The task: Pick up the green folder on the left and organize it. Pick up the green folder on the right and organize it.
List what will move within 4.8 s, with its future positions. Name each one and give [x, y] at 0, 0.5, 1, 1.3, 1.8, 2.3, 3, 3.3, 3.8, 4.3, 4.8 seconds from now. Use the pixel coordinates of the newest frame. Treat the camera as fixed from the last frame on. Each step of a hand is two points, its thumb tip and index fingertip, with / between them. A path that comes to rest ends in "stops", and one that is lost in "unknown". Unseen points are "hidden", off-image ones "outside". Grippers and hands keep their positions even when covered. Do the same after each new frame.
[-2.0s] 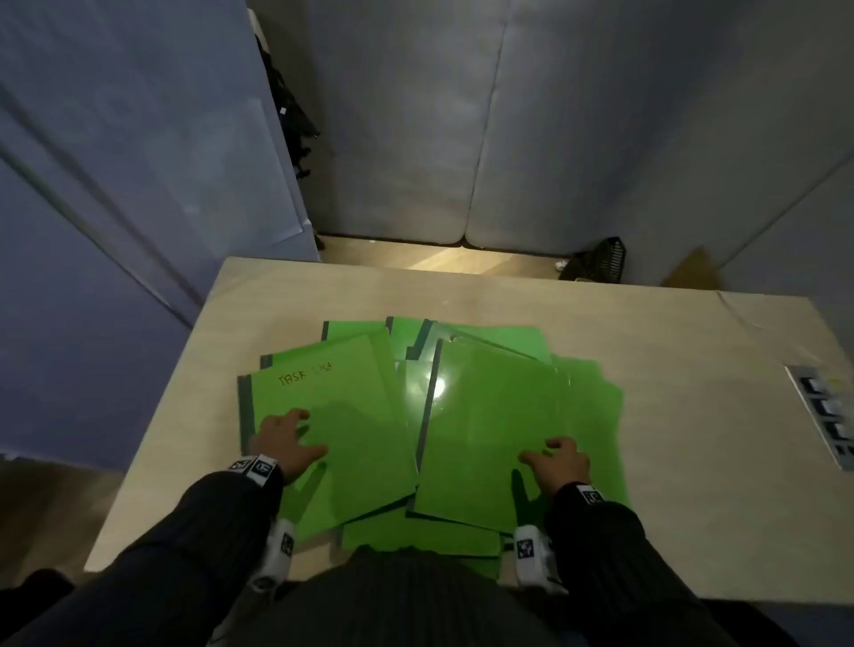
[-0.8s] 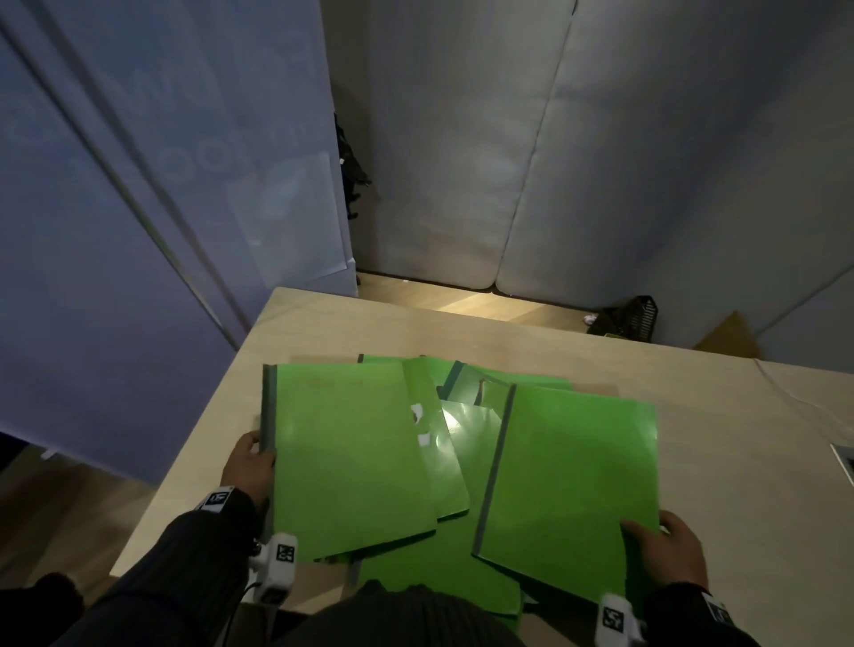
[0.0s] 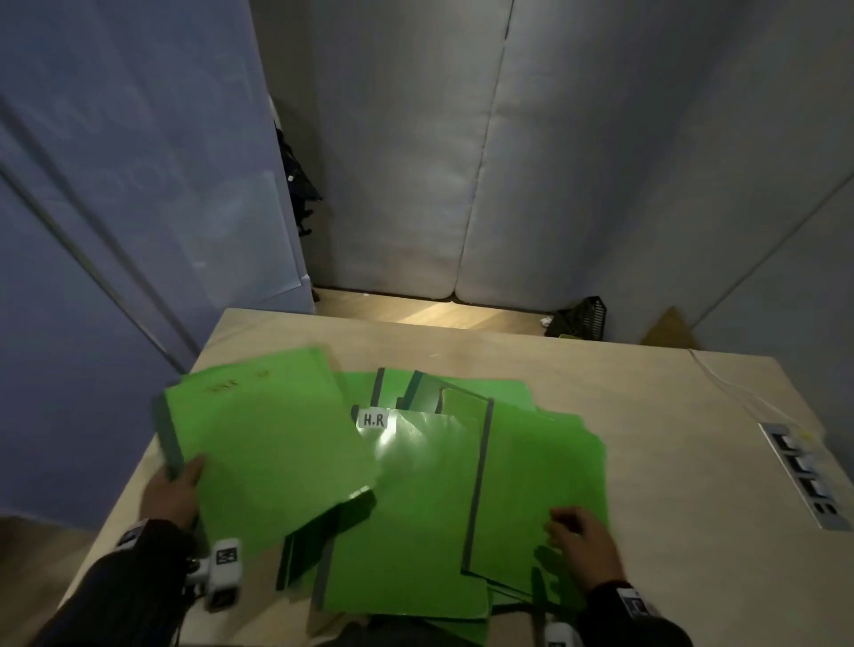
stack of green folders with TASK cover: [264, 447] [264, 472] [391, 512] [385, 508] [405, 416] [402, 436] [284, 446] [317, 472] [330, 483] [339, 500] [323, 501]
glossy green folder with grey spine: [536, 500] [563, 499] [581, 500] [581, 500] [581, 500] [581, 500] [602, 494] [603, 492] [456, 473] [352, 502] [333, 501]
green folder labelled H.R: [407, 514] [407, 514] [407, 514] [400, 471] hidden hidden hidden hidden hidden hidden hidden
olive green folder with grey spine: [464, 411] [464, 411] [464, 411] [464, 411] [464, 411] [464, 411] [464, 411] [464, 411] [487, 451] [499, 473] [540, 435]
left hand: [201, 463]/[196, 472] [201, 469]/[200, 479] [331, 506]/[321, 502] [325, 514]/[314, 491] [333, 444]/[335, 408] [363, 439]/[347, 418] [240, 436]/[232, 445] [277, 466]/[270, 473] [341, 452]/[343, 464] [303, 490]/[284, 485] [273, 497]/[264, 474]
right hand: [553, 533]/[551, 524] [479, 527]/[484, 527] [472, 522]/[478, 518] [450, 516]/[457, 513] [469, 448]/[471, 419] [467, 461]/[470, 417] [522, 519]/[540, 500] [546, 546]/[562, 529] [397, 537]/[397, 528] [493, 508]/[560, 494] [596, 447]/[588, 436]

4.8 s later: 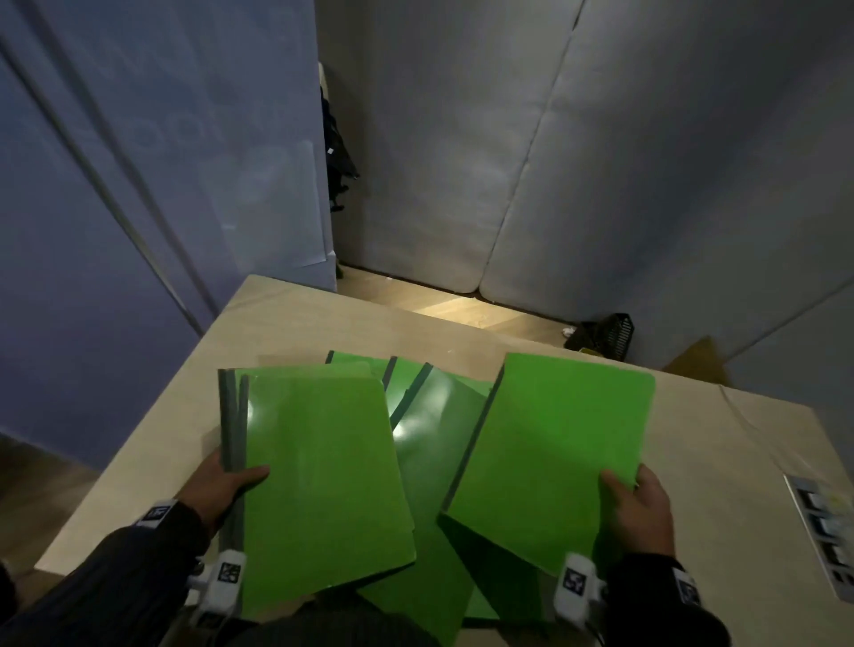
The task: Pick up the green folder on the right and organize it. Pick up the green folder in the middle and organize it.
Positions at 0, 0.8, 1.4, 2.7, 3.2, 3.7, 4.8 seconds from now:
stack of green folders with TASK cover: [318, 483] [296, 477] [205, 510] hidden hidden [257, 455] [269, 477]
olive green folder with grey spine: [554, 460] [301, 481] hidden hidden hidden hidden hidden
dark green folder with teal spine: [434, 494] [456, 490] [462, 507] [690, 537] stops
light green folder with white patch: [514, 400] [514, 400] [514, 400] [488, 476] [522, 426] [691, 475] [605, 528]
left hand: [269, 470]/[263, 446] [248, 469]/[242, 451] [147, 513]/[136, 501] unknown
right hand: [608, 475]/[600, 462] [455, 515]/[526, 493] [476, 543]/[560, 517] [403, 541]/[454, 474] [543, 447]/[551, 400] [689, 539]/[704, 496] [452, 488]/[471, 461]

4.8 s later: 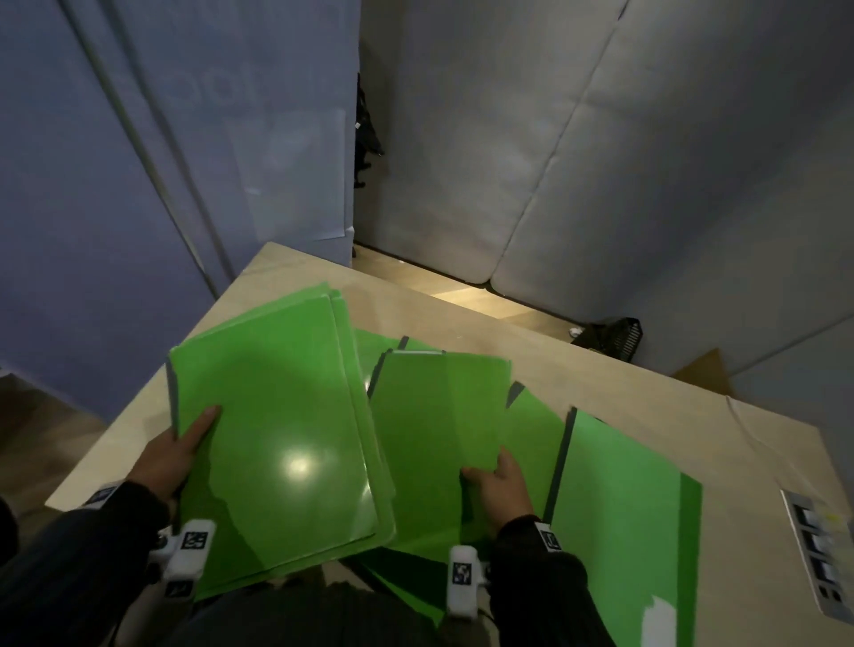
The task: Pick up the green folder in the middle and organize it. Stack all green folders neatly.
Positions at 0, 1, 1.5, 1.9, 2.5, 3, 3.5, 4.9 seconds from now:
stack of green folders with TASK cover: [278, 440] [410, 418] [332, 378] [244, 423] [304, 442] [248, 427] [248, 431] [144, 441]
green folder with wide grey spine: [534, 440] [534, 440] [522, 457] [525, 464] [310, 434] [245, 424] hidden hidden
bright green folder with dark spine: [407, 580] [407, 580] [407, 580] [407, 580] [407, 580] [431, 479] [493, 460] [579, 451]
bright green folder with dark spine: hidden hidden hidden [412, 370] [412, 370] [412, 370] [412, 370] [409, 441]
left hand: [217, 405]/[222, 423] [357, 420]/[358, 381] [293, 362]/[282, 351] [198, 414]/[189, 432] [249, 422]/[246, 412] [205, 426]/[200, 434] [205, 418]/[199, 419] [87, 443]/[85, 447]
right hand: [456, 468]/[477, 444] [467, 462]/[487, 408] [449, 518]/[445, 457] [456, 484]/[454, 457] [333, 545]/[305, 528] [450, 499]/[501, 480] [561, 492]/[582, 474] [348, 511]/[347, 460]

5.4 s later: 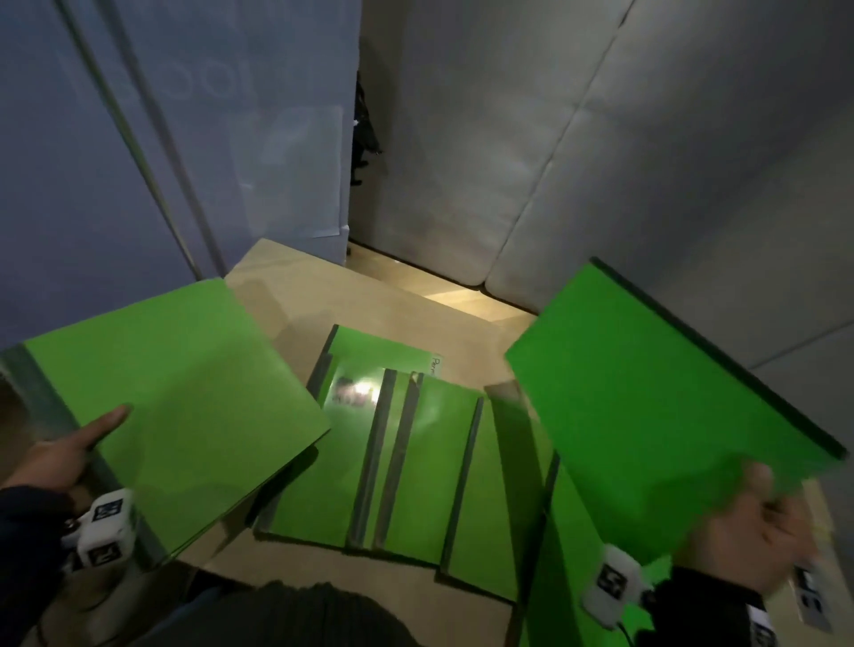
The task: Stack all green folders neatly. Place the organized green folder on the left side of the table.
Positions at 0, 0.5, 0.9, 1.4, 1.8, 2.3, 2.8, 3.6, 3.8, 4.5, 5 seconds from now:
stack of green folders with TASK cover: [173, 411] [254, 414] [236, 403] [158, 406] [188, 410] [353, 437] [436, 486] [438, 427] [429, 436] [428, 432] [413, 430]
bright green folder with dark spine: [511, 503] [640, 569] [621, 514] stops
olive green folder with thin spine: [496, 494] [496, 494] [512, 486] [503, 484] [447, 482] [465, 474] hidden hidden hidden hidden hidden
glossy green folder with brown-grey spine: [427, 467] [427, 467] [427, 467] [424, 447] [361, 458] hidden hidden hidden hidden hidden hidden
left hand: [116, 412]/[118, 419] [205, 408]/[198, 414] [190, 396]/[196, 420] [101, 412]/[126, 439] [140, 412]/[159, 432] [329, 418]/[318, 414] [411, 466]/[378, 433] [385, 436]/[359, 349] [377, 442]/[358, 363] [377, 431]/[364, 377] [364, 434]/[345, 419]

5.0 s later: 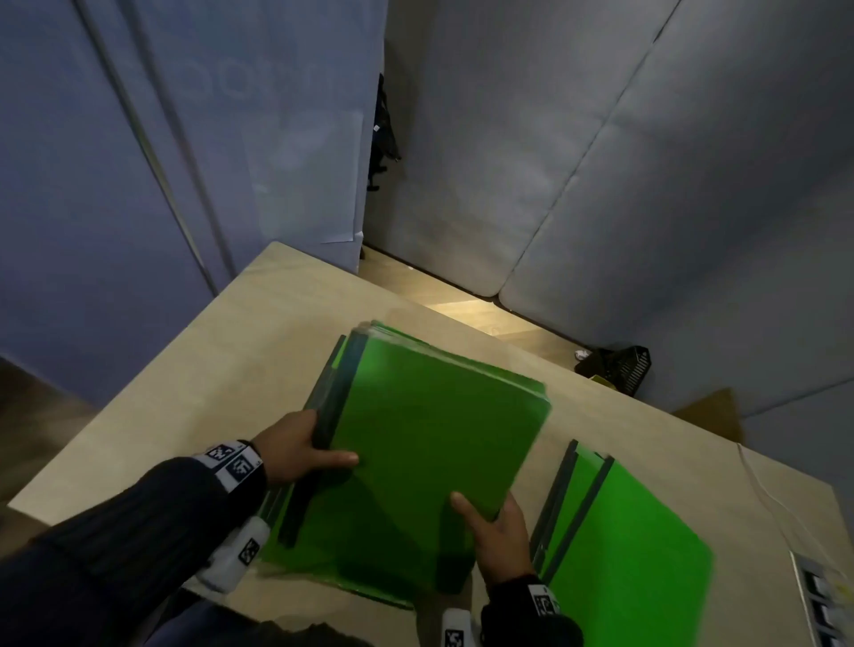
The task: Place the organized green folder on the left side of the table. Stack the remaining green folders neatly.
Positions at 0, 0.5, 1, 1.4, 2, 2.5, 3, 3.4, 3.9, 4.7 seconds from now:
stack of green folders with TASK cover: [414, 460] [377, 485] [431, 489] [474, 431] [453, 435] [429, 447] [232, 439] [206, 457] [185, 426] [185, 426]
green folder labelled Permits: [390, 369] [390, 369] [390, 369] [390, 369] [390, 369] [390, 369] [390, 369] [390, 369] [365, 465] [491, 455]
left hand: [362, 461]/[344, 440] [334, 468]/[310, 445] [371, 524]/[367, 406] [395, 459]/[394, 384] [370, 468]/[373, 433] [351, 475]/[346, 446] [187, 438]/[157, 427] [133, 459]/[106, 407] [323, 505]/[290, 447] [417, 455]/[440, 444]
right hand: [450, 494]/[462, 474] [408, 510]/[426, 499] [448, 523]/[466, 505] [497, 485]/[507, 481] [456, 504]/[473, 477] [441, 517]/[456, 495] [279, 501]/[306, 500] [217, 510]/[255, 510] [407, 516]/[443, 503] [532, 560]/[548, 551]

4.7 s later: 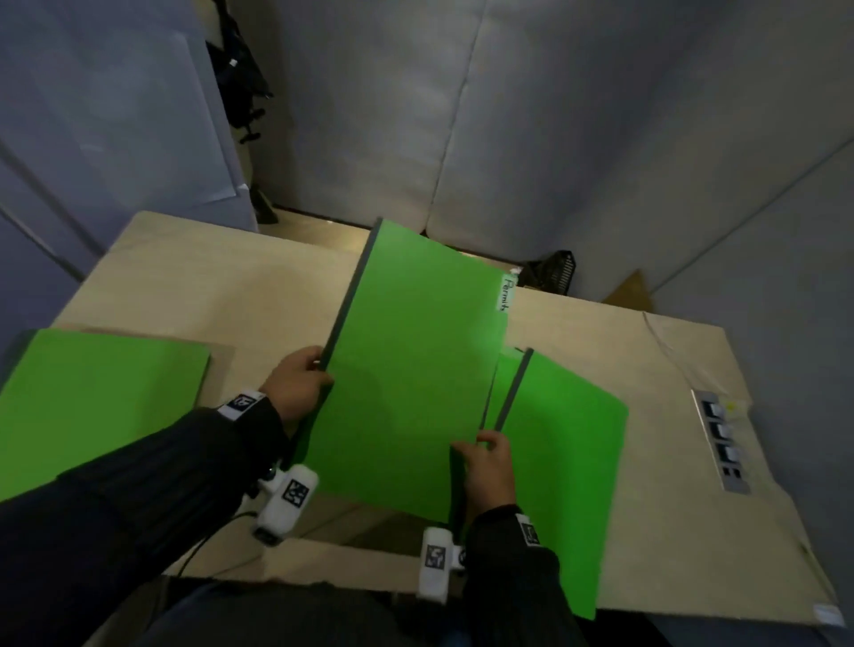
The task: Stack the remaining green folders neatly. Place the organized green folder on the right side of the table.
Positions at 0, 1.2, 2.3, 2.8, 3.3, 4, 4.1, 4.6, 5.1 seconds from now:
stack of green folders with TASK cover: [96, 407] [96, 407] [96, 407] [96, 407] [96, 407] [122, 449] [123, 452] [62, 485] [94, 403]
bright green folder with dark spine: [504, 380] [446, 299] hidden hidden hidden hidden hidden hidden hidden
bright green folder with dark spine: [558, 467] [468, 397] hidden hidden hidden hidden hidden hidden hidden
green folder labelled Permits: [407, 371] [480, 403] [278, 370] [276, 326] [299, 414] [290, 382] stops
left hand: [326, 386]/[345, 369] [408, 418]/[406, 380] [213, 398]/[202, 349] [202, 365]/[200, 354] [233, 425]/[231, 408] [15, 437]/outside outside outside outside
right hand: [456, 450]/[471, 439] [476, 462]/[513, 454] [349, 414]/[370, 391] [365, 397]/[350, 383] [363, 447]/[382, 455] [174, 461]/[174, 474] [148, 465]/[149, 474] [66, 480]/[117, 485] [85, 436]/[111, 438]

